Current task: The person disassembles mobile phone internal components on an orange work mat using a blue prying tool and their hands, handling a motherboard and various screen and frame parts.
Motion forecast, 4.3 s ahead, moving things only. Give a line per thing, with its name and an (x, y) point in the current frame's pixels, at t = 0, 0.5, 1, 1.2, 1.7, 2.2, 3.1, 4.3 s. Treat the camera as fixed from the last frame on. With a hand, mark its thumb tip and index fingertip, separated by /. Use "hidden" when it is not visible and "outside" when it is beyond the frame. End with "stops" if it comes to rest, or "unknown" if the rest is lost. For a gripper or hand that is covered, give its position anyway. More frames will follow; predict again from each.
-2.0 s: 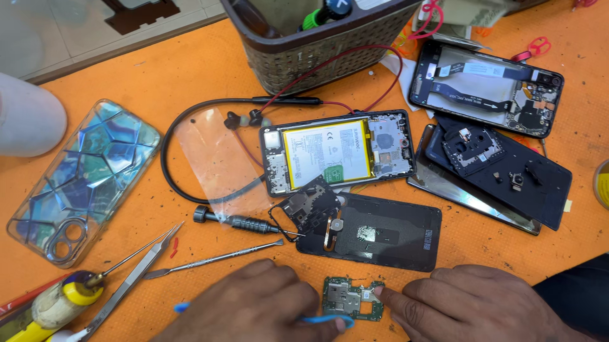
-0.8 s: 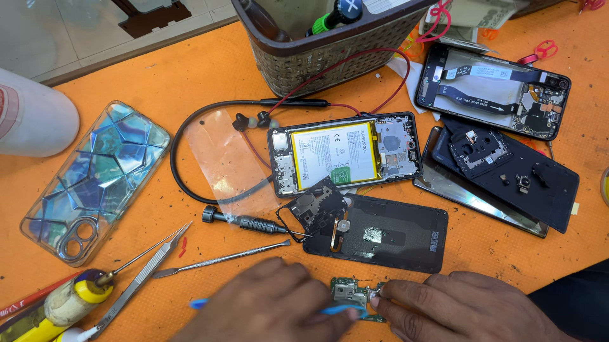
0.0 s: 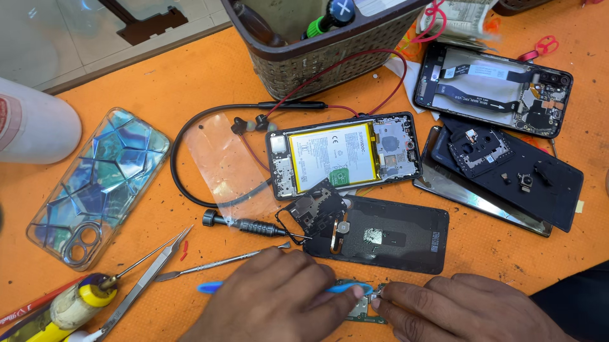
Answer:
blue toothbrush: (331, 290) (337, 296) (355, 298) (334, 299) (302, 308) (316, 310) (367, 323) (352, 293)
green phone motherboard: (362, 304) (364, 304) (366, 302) (365, 302) (363, 299) (362, 300) (363, 299) (366, 283)
left hand: (334, 302)/(345, 292) (338, 317)/(348, 305) (362, 310)/(367, 300) (351, 314)/(351, 305) (318, 332)/(312, 324) (320, 330)/(319, 322) (365, 336)/(356, 331) (362, 319)/(363, 307)
right hand: (412, 339)/(389, 309) (411, 339)/(396, 311) (412, 332)/(408, 321) (410, 332)/(402, 317) (415, 329)/(396, 302) (414, 327)/(398, 304) (427, 328)/(400, 295) (430, 330)/(414, 304)

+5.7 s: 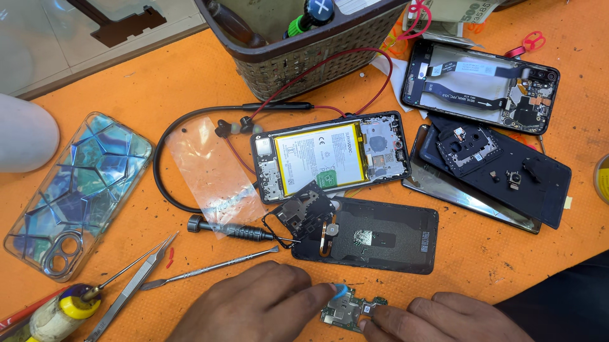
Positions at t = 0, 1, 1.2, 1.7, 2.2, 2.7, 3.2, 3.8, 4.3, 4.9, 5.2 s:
blue toothbrush: (337, 290) (296, 290) (302, 289) (303, 288) (328, 297) (355, 299) (355, 301) (367, 326) (348, 335) (311, 328) (301, 314)
left hand: (299, 323)/(320, 292) (321, 313)/(340, 296) (311, 320)/(333, 300) (312, 319)/(335, 297) (336, 326)/(339, 314) (356, 325)/(370, 305) (367, 320)/(365, 310) (379, 325)/(341, 314) outside/(317, 323) outside outside/(308, 333)
right hand: (393, 333)/(374, 321) (387, 334)/(381, 320) (378, 323)/(383, 308) (392, 330)/(382, 307) (387, 330)/(382, 317) (411, 333)/(404, 323) (422, 341)/(404, 307) (416, 328)/(392, 301) (410, 328)/(390, 303) (408, 334)/(383, 301) (413, 333)/(382, 302)

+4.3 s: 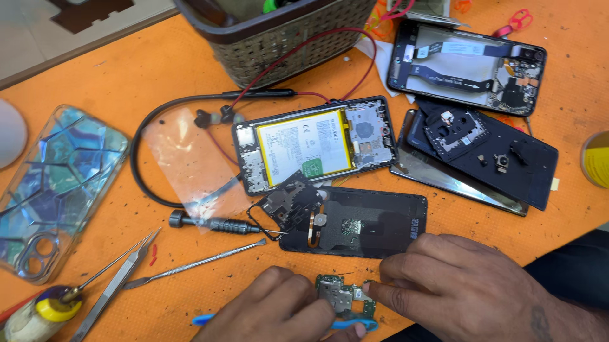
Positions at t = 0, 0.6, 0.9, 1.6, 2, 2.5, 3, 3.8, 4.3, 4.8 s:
blue toothbrush: (338, 325) (300, 320) (290, 306) (301, 297) (291, 285) (282, 286) (270, 298) (277, 314) (274, 314) (277, 318)
left hand: (340, 336)/(307, 315) outside/(329, 333) (289, 338)/(298, 325) (300, 313)/(312, 305) (306, 307)/(313, 297) (303, 308)/(318, 296) (286, 317)/(308, 297) (297, 332)/(308, 320) (295, 341)/(294, 331) outside/(314, 335)
right hand: (399, 315)/(379, 291) (398, 321)/(373, 289) (402, 320)/(372, 290) (404, 321)/(377, 294) (401, 328)/(374, 300) (396, 328)/(371, 306) (389, 327)/(368, 300) stops

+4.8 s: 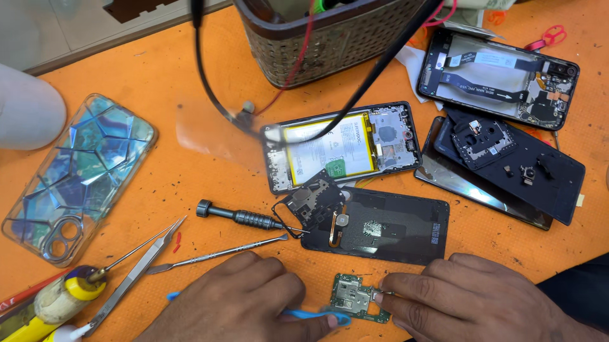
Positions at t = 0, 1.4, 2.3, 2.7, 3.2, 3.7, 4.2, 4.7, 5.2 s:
blue toothbrush: (295, 314) (325, 319) (300, 287) (334, 295) (342, 295) (324, 283) (309, 276) (296, 277) (292, 283)
left hand: (320, 341)/(331, 332) outside/(353, 334) (321, 322)/(348, 305) (332, 320)/(350, 303) (340, 321)/(366, 302) (331, 316)/(341, 299) (321, 309)/(344, 286) (312, 308)/(328, 288) (305, 314)/(330, 298)
right hand: (408, 331)/(388, 303) (409, 328)/(390, 298) (415, 324)/(393, 301) (412, 326)/(403, 304) (404, 330)/(402, 305) (399, 326)/(404, 305) (401, 329)/(405, 307) stops

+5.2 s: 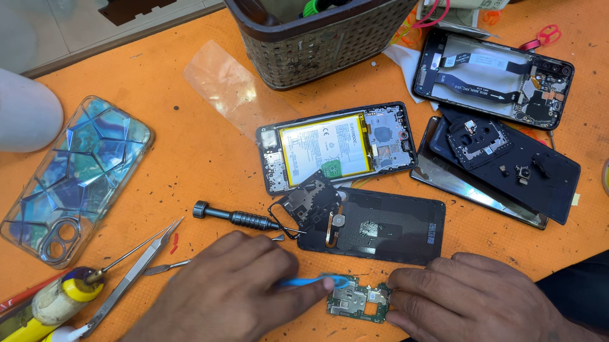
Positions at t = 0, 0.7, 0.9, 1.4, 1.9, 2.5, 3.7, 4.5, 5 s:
blue toothbrush: (288, 282) (295, 301) (306, 312) (315, 315) (325, 317) (357, 310) (352, 287) (311, 284) (294, 277)
left hand: (301, 313)/(326, 297) (303, 325)/(317, 309) (298, 341)/(326, 321) (319, 335)/(351, 325) (345, 330)/(354, 326) (354, 315)/(362, 311) (357, 319)/(365, 299) (324, 318)/(348, 301) (315, 309)/(336, 288)
right hand: (397, 331)/(401, 310) (400, 326)/(401, 299) (398, 329)/(401, 302) (401, 325)/(405, 302) (418, 323)/(412, 300) (424, 314)/(414, 292) (410, 312)/(429, 315) (407, 317)/(396, 306) (408, 319)/(390, 306)

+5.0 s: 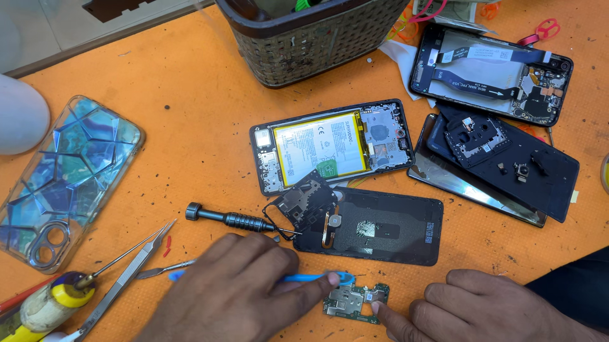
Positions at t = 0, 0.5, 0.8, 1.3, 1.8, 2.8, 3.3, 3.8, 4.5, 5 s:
blue toothbrush: (292, 278) (291, 277) (293, 288) (294, 294) (332, 309) (364, 304) (352, 299) (317, 297) (312, 299) (324, 305)
left hand: (313, 310)/(334, 289) (305, 308)/(338, 281) (305, 316)/(329, 301) (302, 326)/(325, 306) (327, 328)/(352, 315) (358, 312)/(361, 303) (353, 323)/(372, 305) (324, 324)/(349, 304) (320, 324)/(327, 314) (322, 322)/(340, 311)
right hand: (406, 319)/(389, 306) (407, 320)/(388, 306) (405, 316)/(390, 304) (422, 317)/(396, 300) (425, 312)/(397, 282) (407, 324)/(398, 282) (408, 323)/(404, 282) (405, 319)/(402, 283) (416, 321)/(393, 297) (416, 321)/(394, 296)

